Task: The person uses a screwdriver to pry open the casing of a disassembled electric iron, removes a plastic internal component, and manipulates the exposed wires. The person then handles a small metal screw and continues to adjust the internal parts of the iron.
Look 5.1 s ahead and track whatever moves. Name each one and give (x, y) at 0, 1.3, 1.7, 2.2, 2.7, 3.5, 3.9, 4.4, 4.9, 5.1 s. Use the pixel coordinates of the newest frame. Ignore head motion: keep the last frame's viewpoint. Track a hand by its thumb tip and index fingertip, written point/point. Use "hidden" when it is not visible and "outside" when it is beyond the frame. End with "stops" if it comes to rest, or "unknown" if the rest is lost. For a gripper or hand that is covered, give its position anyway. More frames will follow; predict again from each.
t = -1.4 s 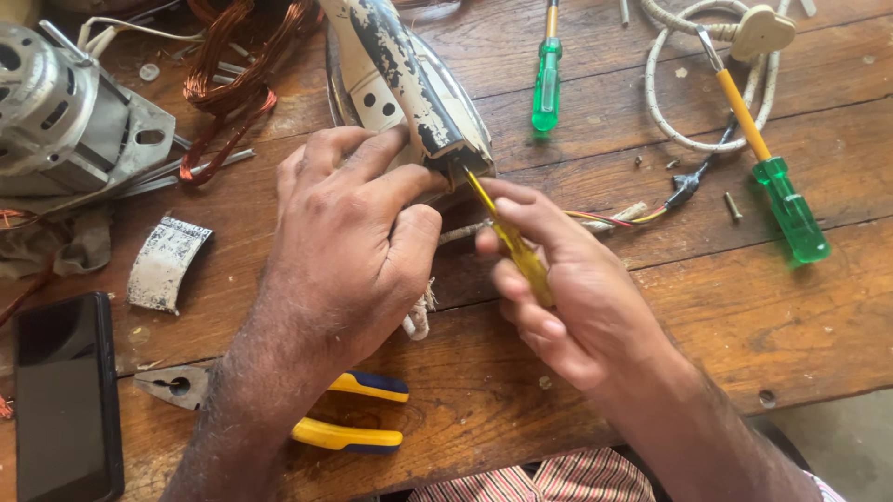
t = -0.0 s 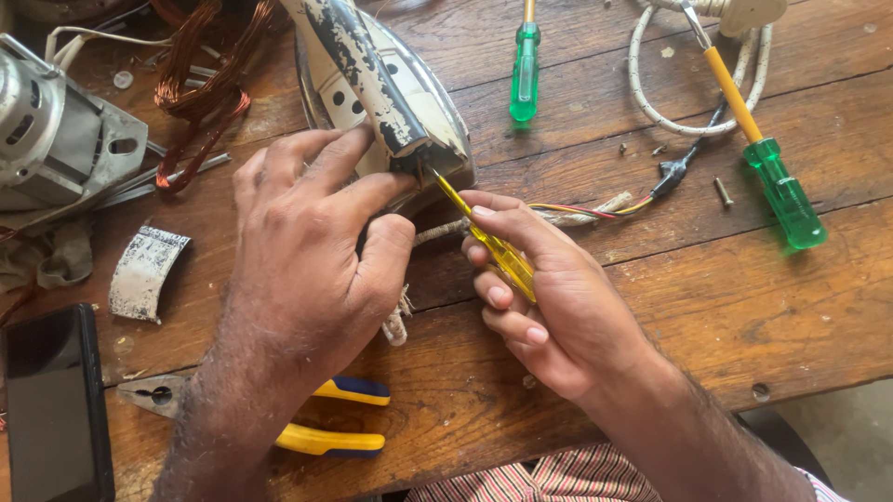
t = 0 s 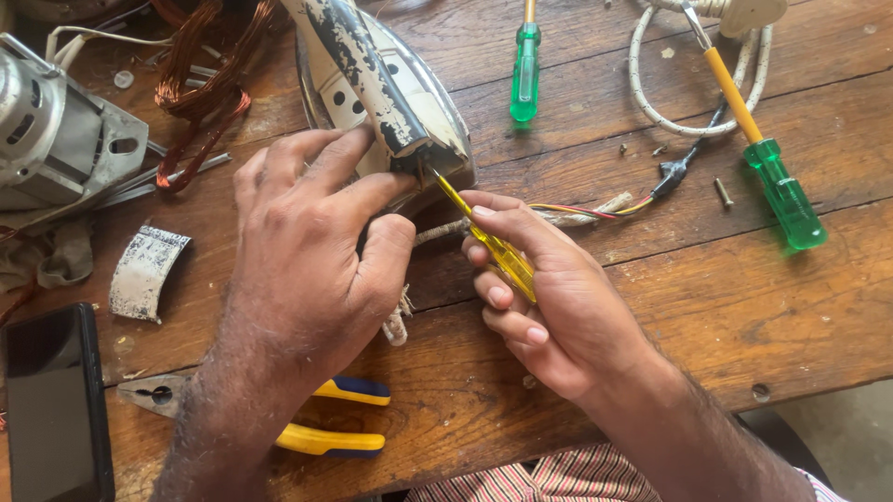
yellow tester screwdriver: (491, 240) (483, 229) (478, 222) (480, 223) (454, 182) (448, 178) (471, 215) (462, 193) (470, 206) (474, 213)
right hand: (493, 212)/(463, 197) (476, 206)/(461, 200) (490, 187)/(455, 202) (490, 183)/(457, 194) (473, 198)/(458, 189) (466, 193)/(452, 189) (484, 183)/(441, 187) (482, 193)/(455, 180) (485, 189)/(452, 177) (487, 187)/(453, 180)

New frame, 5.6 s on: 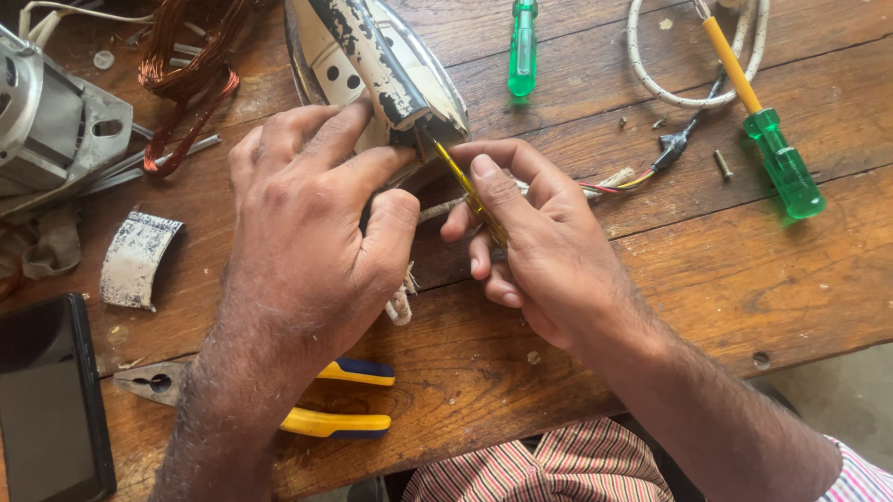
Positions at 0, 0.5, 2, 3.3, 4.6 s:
yellow tester screwdriver: (473, 195) (453, 161) (472, 197) (501, 187) (507, 175)
left hand: (392, 197)/(400, 147) (394, 193)/(401, 142) (390, 197)/(407, 148) (360, 202)/(340, 156) (375, 186)/(371, 128)
right hand: (485, 166)/(451, 156) (468, 163)/(442, 157) (476, 172)/(442, 177) (489, 201)/(487, 164) (471, 199)/(452, 164)

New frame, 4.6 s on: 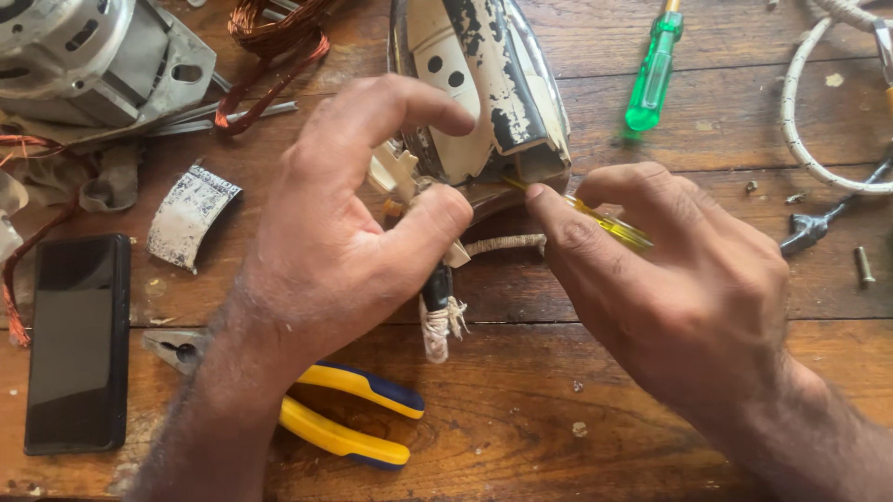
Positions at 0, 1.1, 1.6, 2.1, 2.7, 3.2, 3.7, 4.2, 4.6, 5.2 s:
yellow tester screwdriver: (597, 219) (553, 230) (507, 197) (532, 226) (600, 229) (574, 280) (602, 249) (615, 208) (577, 205) (559, 218)
cream plastic terminal cover with attached cord end: (407, 188) (419, 227) (404, 197) (394, 198) (412, 202) (432, 227) (416, 221) (444, 227) (455, 230) (463, 234)
left hand: (449, 200)/(460, 134) (431, 212)/(454, 172) (417, 209)/(435, 161) (410, 206)/(415, 176) (450, 222)/(454, 163) (491, 225)/(471, 144) (478, 195)/(459, 148) (494, 226)/(483, 201) (506, 221)/(498, 188) (511, 225)/(497, 191)
right hand: (547, 233)/(539, 193) (544, 253)/(508, 196) (545, 265)/(531, 199) (547, 263)/(549, 207) (585, 239)/(606, 206) (508, 358)/(519, 250) (542, 257)/(547, 225) (554, 199)/(570, 172) (537, 210)/(539, 161) (559, 192)/(540, 171)

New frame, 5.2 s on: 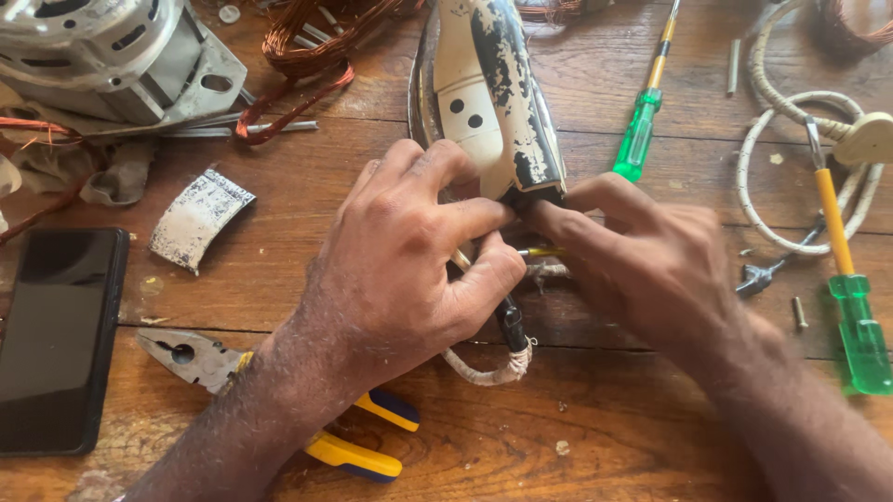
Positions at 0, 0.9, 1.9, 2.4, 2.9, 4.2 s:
yellow tester screwdriver: (544, 252) (599, 221) (558, 250) (573, 269) (679, 279) (624, 302)
left hand: (508, 254)/(494, 222) (522, 247)/(490, 236) (525, 241)/(493, 229) (524, 242)/(497, 222) (496, 258)/(484, 225) (493, 272)/(473, 227)
right hand: (545, 229)/(530, 208) (580, 200)/(541, 200) (599, 190)/(532, 208) (601, 204)/(547, 204) (656, 217)/(654, 206) (591, 256)/(588, 222)

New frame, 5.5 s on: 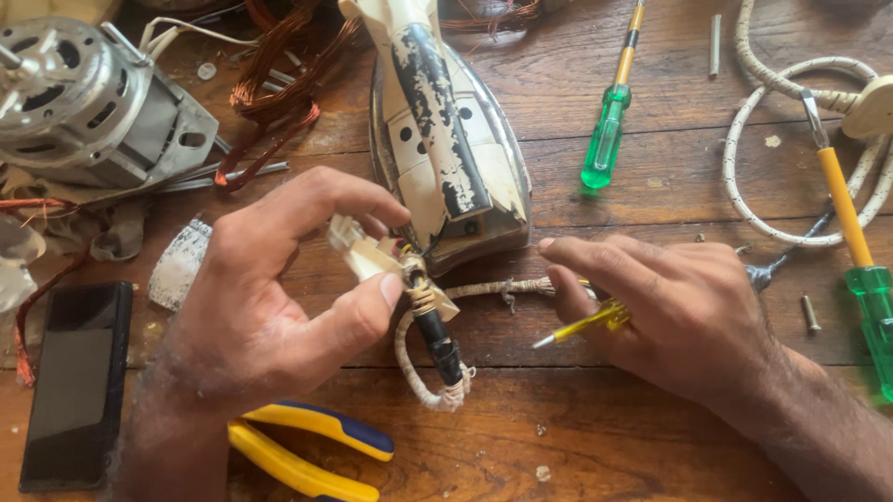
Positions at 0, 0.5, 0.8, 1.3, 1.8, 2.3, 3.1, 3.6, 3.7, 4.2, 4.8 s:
yellow tester screwdriver: (589, 322) (562, 311) (491, 273) (461, 284) (500, 264) (546, 197) (468, 326) (518, 298) (532, 299) (487, 252) (524, 236)
cream plastic terminal cover with attached cord end: (391, 265) (417, 276) (391, 244) (385, 247) (389, 245) (408, 263) (419, 266) (410, 264) (419, 267) (414, 249) (384, 245)
left hand: (376, 287)/(392, 224) (431, 316)/(424, 253) (370, 219)/(393, 203) (331, 200)/(391, 190) (336, 179)/(404, 213) (421, 235)/(438, 225) (422, 225)/(438, 225) (437, 216)/(440, 230) (432, 205)/(442, 234) (394, 216)/(415, 233) (403, 225)/(409, 230)
right hand: (557, 283)/(550, 251) (502, 317)/(485, 280) (447, 279)/(442, 242) (433, 292)/(418, 244) (470, 250)/(481, 235) (503, 226)/(494, 233) (465, 281)/(471, 259) (489, 305)/(471, 246) (476, 319)/(460, 241) (490, 256)/(469, 224) (482, 235)/(487, 212)

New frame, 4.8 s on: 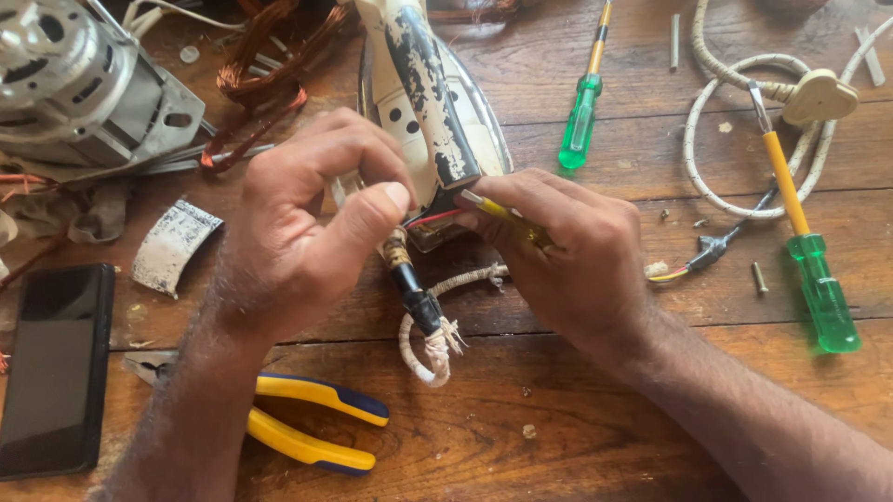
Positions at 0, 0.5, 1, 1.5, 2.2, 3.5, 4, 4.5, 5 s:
yellow tester screwdriver: (505, 215) (503, 204) (498, 220) (489, 221) (474, 210) (488, 205) (541, 194) (535, 191) (560, 171)
cream plastic terminal cover with attached cord end: (374, 220) (386, 234) (385, 236) (386, 239) (370, 222) (353, 224) (376, 235) (390, 251) (386, 232)
left hand: (393, 200)/(397, 207) (435, 225)/(420, 209) (435, 237)/(426, 225) (423, 253)/(413, 238) (408, 213)/(407, 195) (409, 215)/(415, 196) (430, 219)/(440, 200) (434, 230)/(450, 218) (432, 220)/(429, 207)
right hand: (466, 215)/(471, 193) (466, 200)/(478, 171) (467, 211)/(469, 190) (466, 225)/(461, 202) (449, 210)/(453, 188) (451, 228)/(439, 220) (468, 231)/(469, 197) (494, 230)/(479, 223) (503, 196)/(500, 200)

